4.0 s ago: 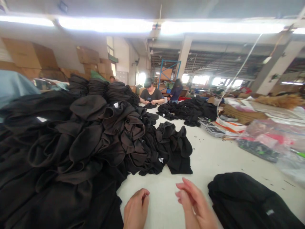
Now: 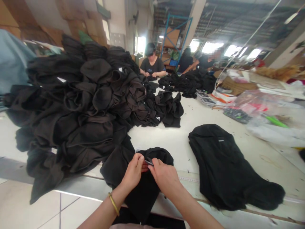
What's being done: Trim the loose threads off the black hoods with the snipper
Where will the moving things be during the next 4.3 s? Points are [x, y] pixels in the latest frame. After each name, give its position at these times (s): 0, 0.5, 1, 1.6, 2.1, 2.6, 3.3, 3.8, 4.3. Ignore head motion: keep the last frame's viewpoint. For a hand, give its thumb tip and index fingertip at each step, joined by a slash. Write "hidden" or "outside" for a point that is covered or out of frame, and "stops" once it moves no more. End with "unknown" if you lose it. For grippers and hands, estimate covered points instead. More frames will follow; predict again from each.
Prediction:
black fabric hood: [145, 183] [146, 181] [150, 181] [147, 183] [148, 183] [149, 182] [147, 168] [148, 168] [144, 173]
turquoise thread snipper: [150, 163] [153, 161] [160, 163] [153, 160] [154, 161] [163, 157] [174, 153] [171, 158] [188, 152]
left hand: [144, 157]/[144, 161] [138, 153]/[140, 157] [152, 162]/[151, 164] [144, 160]/[145, 164] [146, 161]/[146, 166] [145, 161]/[146, 164] [127, 145]/[126, 143] [142, 183]/[145, 180] [129, 155]/[128, 150]
right hand: [151, 166]/[153, 166] [154, 162]/[156, 163] [159, 165]/[160, 163] [154, 162]/[154, 164] [155, 162]/[156, 164] [160, 157]/[159, 158] [170, 155]/[168, 151] [166, 160]/[169, 156] [182, 151]/[183, 151]

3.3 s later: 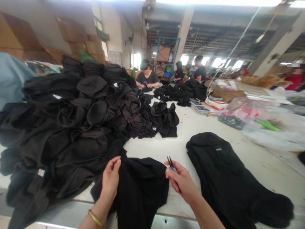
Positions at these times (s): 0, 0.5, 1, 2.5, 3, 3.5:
black fabric hood: [142, 188] [144, 187] [139, 193] [144, 166] stops
black fabric hood: hidden hidden [179, 83] [182, 175] outside [138, 226]
turquoise thread snipper: [172, 166] [170, 172] [186, 164] hidden [172, 175] hidden
left hand: [122, 161]/[121, 158] [138, 205]/[141, 201] [124, 172]/[123, 166] [134, 174]/[136, 168] [136, 181]/[146, 179] [125, 190]/[129, 188]
right hand: [167, 169]/[165, 165] [164, 174]/[167, 169] [180, 165]/[180, 164] [184, 212]/[170, 203] [148, 201]/[148, 190] [155, 180]/[155, 179]

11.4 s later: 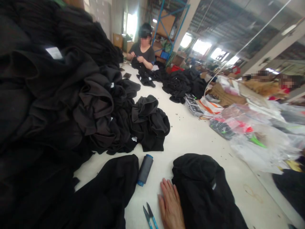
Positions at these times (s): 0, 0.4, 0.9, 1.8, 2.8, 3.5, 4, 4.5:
right hand: [160, 197]/[160, 182] [161, 197]/[160, 183] [160, 197]/[159, 185] [172, 153]/[169, 151] outside outside outside outside

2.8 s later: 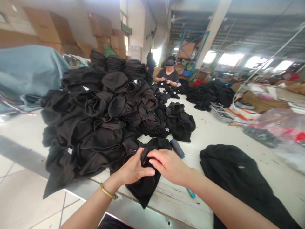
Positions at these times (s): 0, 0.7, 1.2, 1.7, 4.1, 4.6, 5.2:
black fabric hood: [144, 178] [144, 181] [144, 179] [145, 179] hidden [156, 188] [144, 179]
left hand: [153, 171]/[149, 152] [150, 168]/[156, 168] [148, 159]/[155, 160] [144, 154]/[148, 157] unknown
right hand: [152, 161]/[146, 157] [158, 171]/[149, 148] [154, 164]/[153, 164] [158, 162]/[158, 161] unknown

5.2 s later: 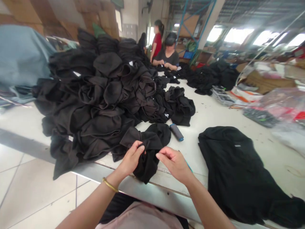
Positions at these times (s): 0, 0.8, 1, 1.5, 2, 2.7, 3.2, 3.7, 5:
black fabric hood: [144, 159] [145, 160] [145, 161] [146, 161] [147, 163] [150, 166] [150, 170] [147, 150] [154, 156]
left hand: [143, 145]/[145, 149] [151, 149]/[151, 156] [150, 147]/[150, 153] [147, 148]/[147, 151] [156, 146]/[154, 149] [162, 154]/[160, 154] [164, 166]/[163, 163] [159, 162]/[157, 157] [158, 141]/[158, 140]
right hand: [157, 153]/[159, 159] [150, 155]/[154, 160] [148, 153]/[152, 158] [161, 155]/[162, 159] [157, 161]/[155, 165] [170, 147]/[170, 153] [168, 157]/[169, 163] [164, 159]/[166, 166] [165, 152]/[166, 157]

